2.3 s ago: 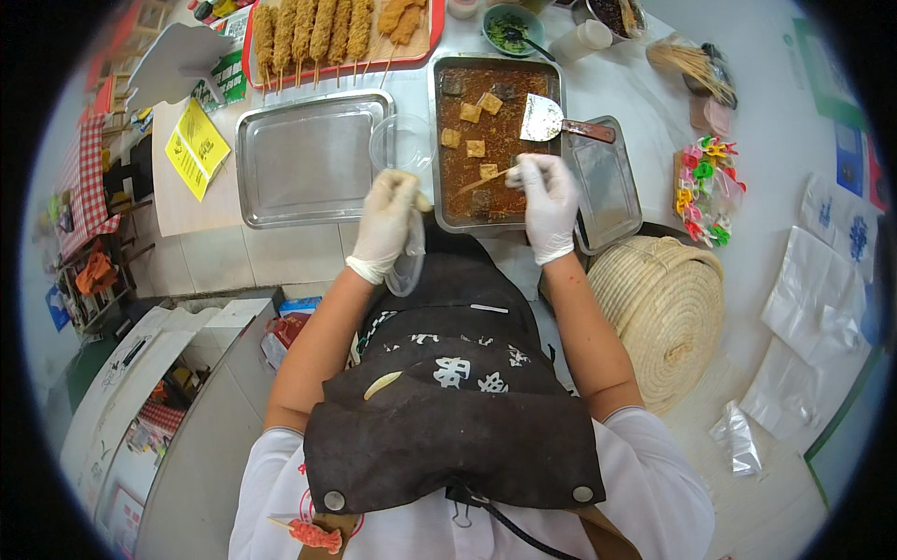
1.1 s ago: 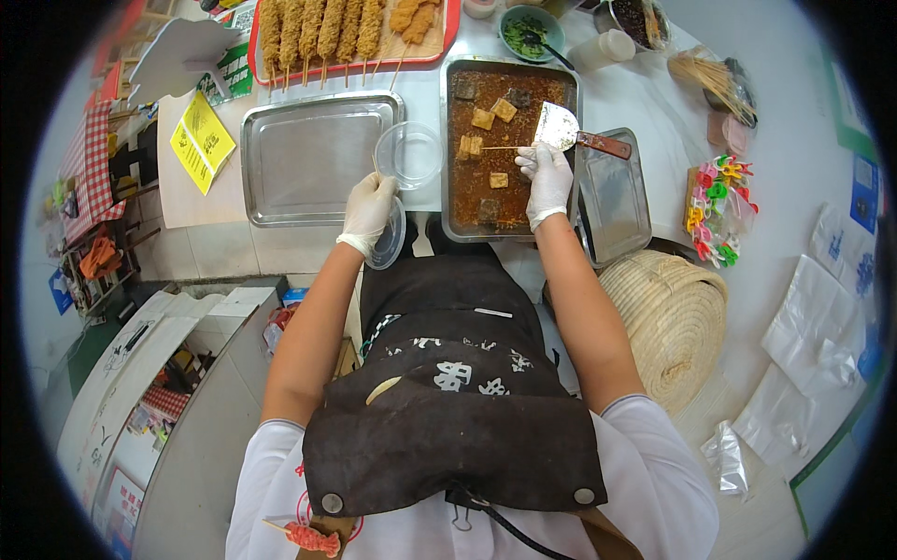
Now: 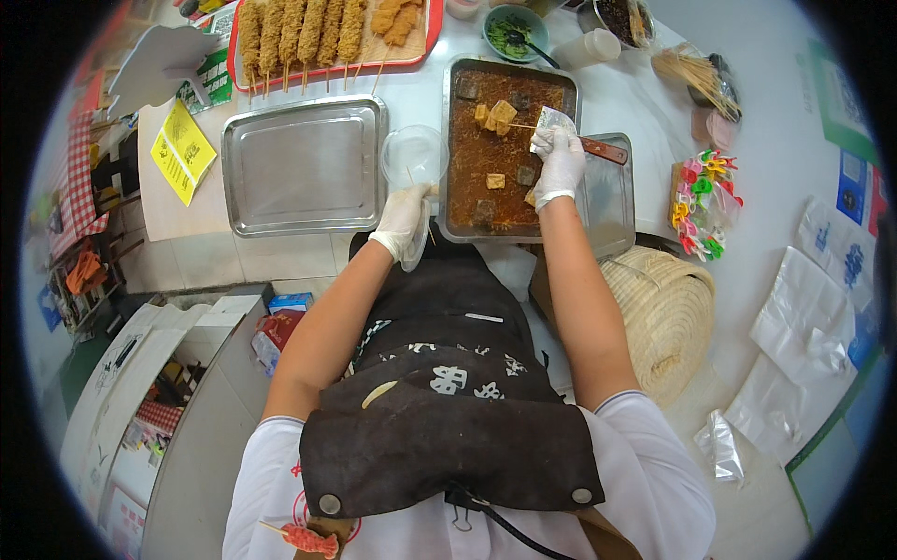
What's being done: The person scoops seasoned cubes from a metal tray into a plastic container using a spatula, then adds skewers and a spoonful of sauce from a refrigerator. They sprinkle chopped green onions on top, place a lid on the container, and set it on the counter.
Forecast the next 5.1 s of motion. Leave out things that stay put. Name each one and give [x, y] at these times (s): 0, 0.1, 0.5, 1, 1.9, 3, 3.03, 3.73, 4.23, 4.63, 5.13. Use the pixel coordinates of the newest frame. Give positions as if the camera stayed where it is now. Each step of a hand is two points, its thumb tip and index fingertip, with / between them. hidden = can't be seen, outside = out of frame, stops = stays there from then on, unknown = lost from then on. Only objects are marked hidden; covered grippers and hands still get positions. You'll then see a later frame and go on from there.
clear round plastic lid: [415, 238] [412, 237] [378, 249] [381, 237] [354, 277] [380, 268] [381, 268] [406, 254] [394, 260] [389, 262] [404, 281]
wooden skewer: [519, 126] [528, 124] [521, 121] [559, 120] [544, 130] [444, 169] [436, 170] [427, 188] [478, 207] [497, 217] [556, 187]
wooden skewer: [409, 174] [405, 173] [386, 173] [373, 166] hidden [382, 174] [384, 177] [411, 180] [417, 177] [420, 180] [450, 204]
cluster of seasoned cubes, mostly golden: [495, 118] [506, 116] [508, 113] [535, 110] [531, 114] [424, 155] [416, 156] stops
left hand: [423, 183]/[436, 199] [419, 183]/[433, 199] [387, 193]/[391, 216] [389, 177]/[391, 198] [357, 202]/[370, 193] [373, 203]/[379, 200] [375, 204]/[380, 201] [406, 188]/[404, 195] [405, 193]/[404, 196] [403, 198]/[404, 200] [430, 222]/[427, 220]
right hand: [559, 127]/[550, 123] [572, 128]/[562, 124] [536, 111]/[534, 108] [594, 125]/[585, 121] [555, 146]/[550, 146] [474, 188]/[464, 183] [464, 190]/[453, 185] [446, 218]/[439, 227] [479, 238]/[471, 241] [502, 246]/[496, 248] [570, 201]/[572, 197]

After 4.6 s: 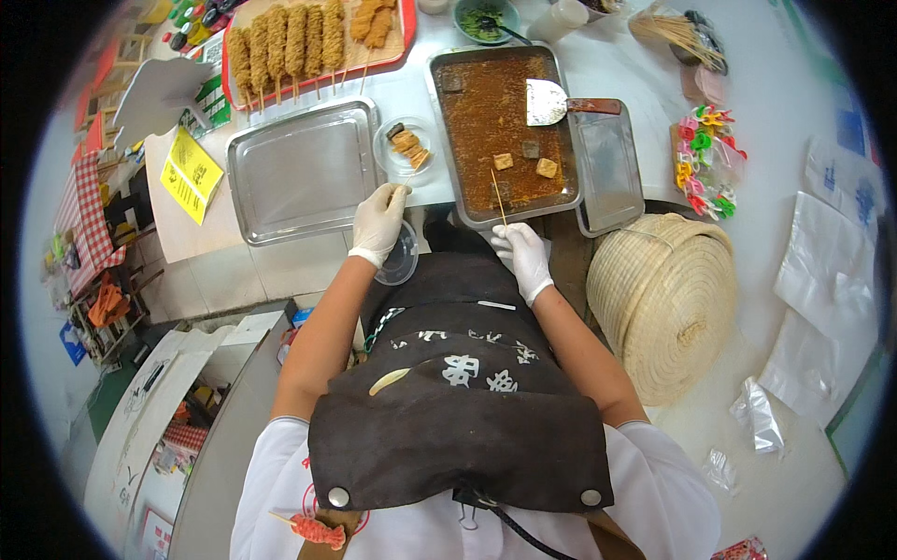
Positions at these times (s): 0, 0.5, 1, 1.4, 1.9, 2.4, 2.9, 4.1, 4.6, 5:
clear round plastic lid: [397, 253] [413, 270] [402, 279] [398, 283] [396, 282] [387, 273] [381, 281] [375, 214] [400, 233] [392, 220]
wooden skewer: [499, 199] [552, 160] [557, 154] [556, 154] [525, 161] [524, 190] [534, 174] [562, 125] [573, 171] [563, 169]
wooden skewer: [418, 171] [449, 189] [424, 210] [426, 206] [423, 204] [380, 190] [402, 200] [358, 135] [383, 154] [374, 144]
cluster of seasoned cubes, mostly dark: [526, 160] [526, 160] [526, 154] [528, 155] [498, 163] [503, 191] [506, 171] [534, 113] [549, 170] [542, 168]
left hand: [402, 189]/[405, 192] [432, 208]/[429, 209] [418, 217]/[418, 218] [411, 221]/[411, 224] [409, 220]/[409, 223] [394, 211]/[397, 215] [386, 218]/[391, 221] [364, 150]/[360, 164] [389, 172]/[393, 183] [383, 158]/[379, 173]
right hand: [508, 227]/[502, 229] [568, 172]/[570, 168] [579, 162]/[578, 159] [578, 160]/[573, 158] [544, 161]/[542, 159] [541, 192]/[540, 190] [554, 179]/[551, 177] [578, 134]/[574, 131] [586, 173]/[587, 172] [576, 170]/[578, 172]

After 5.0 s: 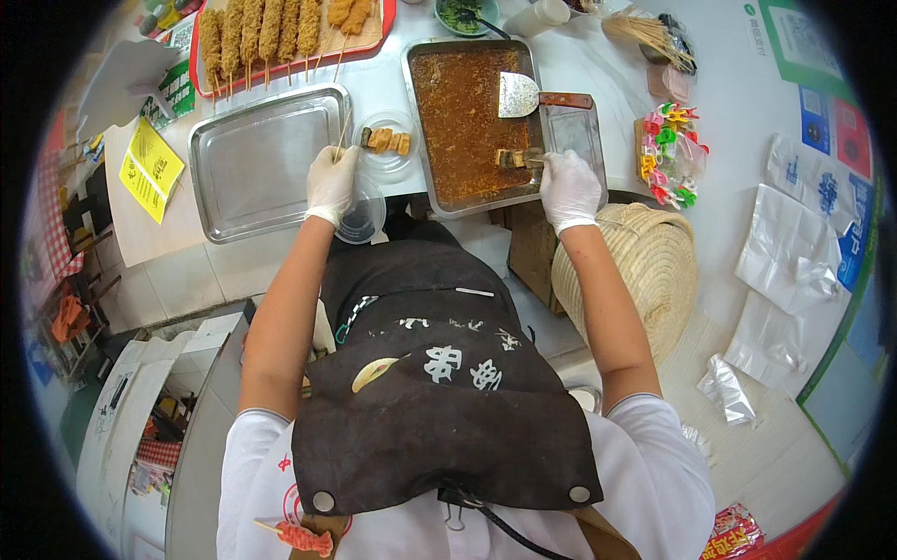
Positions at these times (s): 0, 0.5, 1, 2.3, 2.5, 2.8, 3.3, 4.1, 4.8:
clear round plastic lid: [360, 211] [369, 230] [360, 230] [375, 240] [375, 237] [374, 234] [355, 250] [349, 244] [347, 217]
wooden skewer: [534, 160] [529, 164] [532, 179] [399, 160] [401, 162] [413, 168] [424, 155] [411, 129] [414, 122]
wooden skewer: [343, 133] [350, 147] [366, 156] [394, 161] [392, 157] [389, 153] [350, 159] [334, 154] [345, 128]
cluster of seasoned cubes, mostly dark: [517, 158] [511, 161] [518, 163] [382, 143] [381, 141] [372, 136] stops
left hand: [352, 148]/[348, 164] [356, 163]/[363, 173] [346, 160]/[358, 166] [378, 177]/[375, 184] [377, 173]/[372, 180] [377, 170]/[373, 177] [342, 185]/[346, 190] [327, 180]/[334, 187] [337, 146]/[335, 158]
right hand: [547, 161]/[548, 164] [541, 167]/[541, 167] [545, 189]/[538, 184] [408, 170]/[405, 172] [412, 177]/[409, 180] [435, 193]/[434, 191] [447, 177]/[446, 177] [433, 143]/[433, 142] [437, 136]/[439, 137]

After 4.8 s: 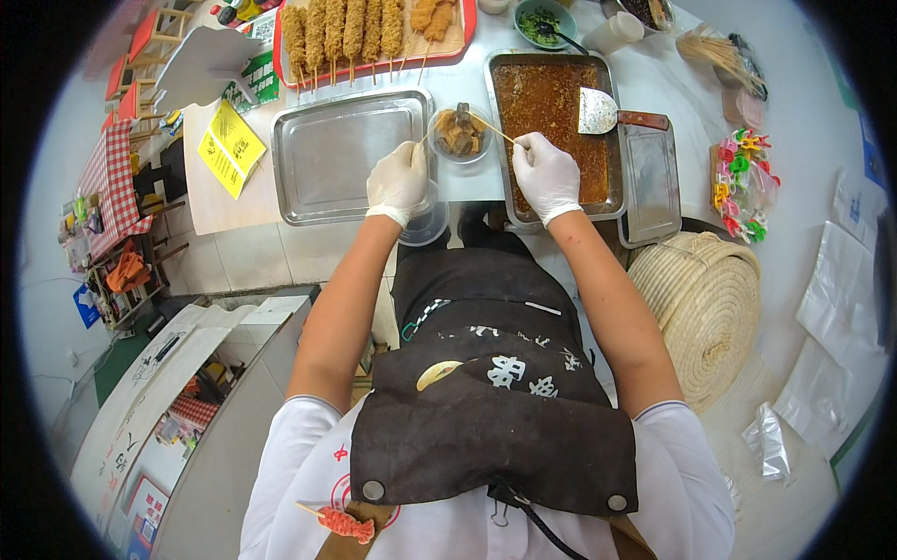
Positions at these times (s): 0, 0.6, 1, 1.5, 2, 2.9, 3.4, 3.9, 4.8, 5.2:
clear round plastic container: [460, 133] [460, 133] [460, 133] [460, 133] [460, 133] [460, 133] [460, 133] [452, 134] [497, 90] outside
clear round plastic lid: [423, 216] [409, 217] [413, 205] [406, 212] [410, 217] [470, 245] [424, 241] [431, 218] [450, 176] [531, 51]
wooden skewer: [495, 130] [489, 136] [485, 140] [484, 128] [495, 139] [489, 148] [588, 281] hidden hidden hidden
wooden skewer: [428, 130] [421, 134] [431, 125] [426, 128] [424, 135] [482, 138] [586, 279] hidden hidden hidden
cluster of seasoned cubes, mostly dark: [458, 132] [458, 132] [458, 132] [458, 132] [458, 132] [458, 132] [458, 132] [456, 133] [506, 85] outside
left hand: [419, 147]/[417, 158] [410, 147]/[401, 160] [423, 137]/[415, 149] [411, 144]/[403, 156] [406, 151]/[403, 160] [485, 164]/[493, 158] [443, 172]/[451, 184] [433, 156]/[434, 167] [460, 103]/[465, 109] outside/[565, 1]
right hand: [517, 146]/[519, 147] [514, 150]/[513, 152] [507, 150]/[505, 154] [511, 145]/[511, 150] [518, 149]/[518, 154] [487, 179]/[476, 182] [589, 303]/[589, 303] [658, 108]/[667, 90] [655, 26]/[645, 26] [663, 30]/[651, 29]

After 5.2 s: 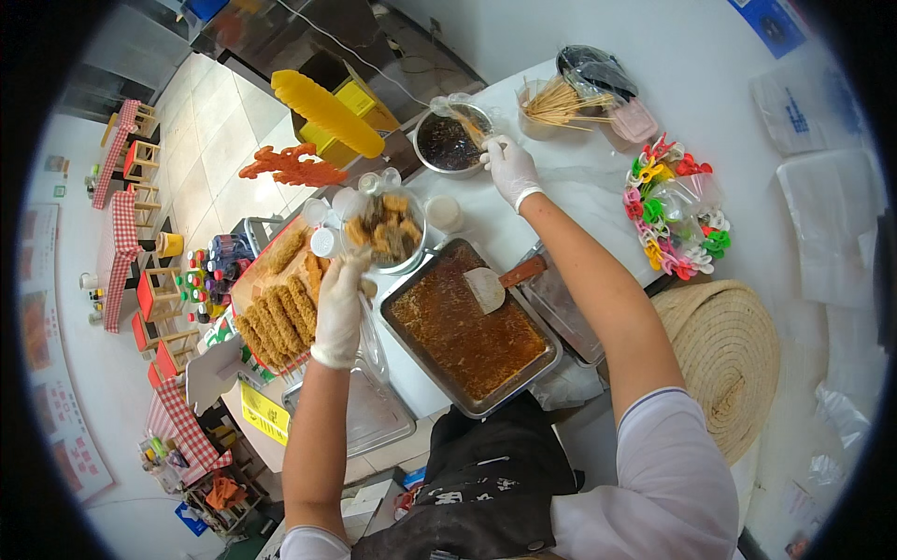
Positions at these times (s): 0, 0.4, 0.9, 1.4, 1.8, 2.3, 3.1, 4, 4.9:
clear round plastic container: [384, 230] [450, 196] [519, 215] [506, 200] [500, 192] [500, 188] [503, 191] [501, 195] [552, 379]
clear round plastic lid: [370, 340] [451, 311] [526, 300] [521, 280] [518, 273] [523, 267] [522, 272] [521, 278] [495, 460]
cluster of seasoned cubes, mostly dark: [384, 228] [450, 197] [520, 217] [506, 201] [500, 194] [502, 191] [504, 192] [501, 196] [550, 379]
metal sauce spoon: hidden hidden [476, 140] [476, 142] [475, 140] [507, 177] [526, 182] [495, 140] hidden
left hand: [358, 258]/[370, 258] [432, 226]/[436, 231] [507, 237]/[508, 246] [499, 224]/[503, 229] [494, 216]/[498, 221] [497, 211]/[501, 216] [499, 213]/[503, 219] [496, 218]/[498, 224] [526, 407]/[529, 408]
right hand: [492, 142]/[485, 146] [498, 129]/[490, 138] [485, 130]/[478, 136] [495, 128]/[486, 134] [503, 123]/[489, 131] [553, 157]/[539, 163] [566, 210]/[551, 192] [534, 131]/[522, 133] [563, 425]/[573, 371]

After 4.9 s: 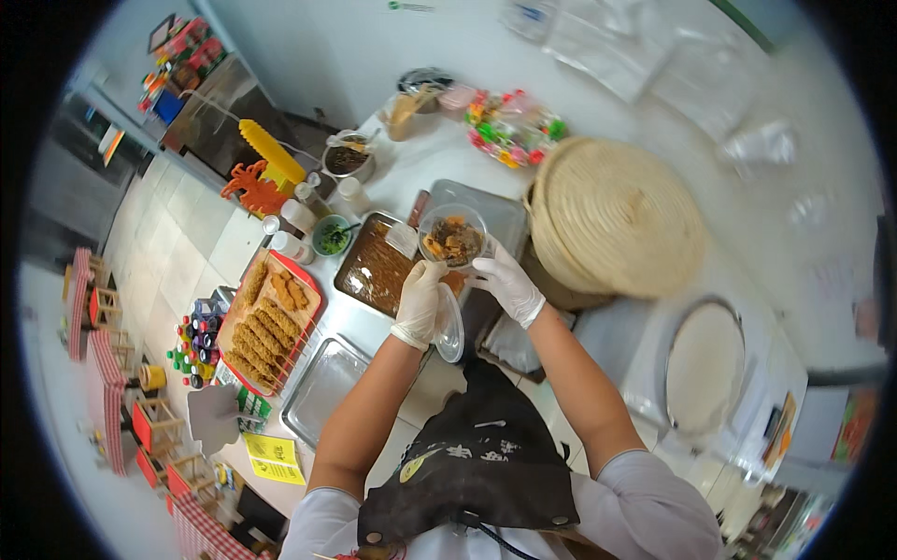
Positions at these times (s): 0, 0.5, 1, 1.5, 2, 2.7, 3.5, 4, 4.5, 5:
clear round plastic container: [453, 237] [623, 394] [728, 499] [760, 493] [780, 491] [794, 473] [793, 464] [792, 470] stops
clear round plastic lid: [447, 323] [547, 477] [706, 502] [748, 490] [772, 491] [780, 489] [783, 481] [787, 477] [786, 486] [784, 493]
cluster of seasoned cubes, mostly dark: [453, 239] [622, 397] [727, 500] [760, 493] [779, 491] [793, 474] [793, 465] [792, 470] stops
glass refrigerator door: hidden hidden [783, 460] [783, 460] [783, 460] [783, 460] [810, 483] [783, 521] [792, 513] [792, 513]
left hand: [439, 255]/[444, 259] [597, 420]/[589, 423] [743, 481]/[720, 500] [771, 480]/[755, 487] [786, 482]/[779, 485] [794, 467]/[790, 473] [798, 460]/[790, 462] [799, 462]/[789, 468] [800, 465]/[792, 467] [796, 473]/[789, 469]
right hand: [475, 258]/[471, 233] [635, 421]/[637, 386] [735, 508]/[735, 489] [765, 506]/[763, 495] [789, 490]/[784, 484] [804, 469]/[799, 464] [791, 486]/[793, 485] [758, 518]/[753, 520] [753, 528]/[749, 527] [810, 452]/[808, 448]

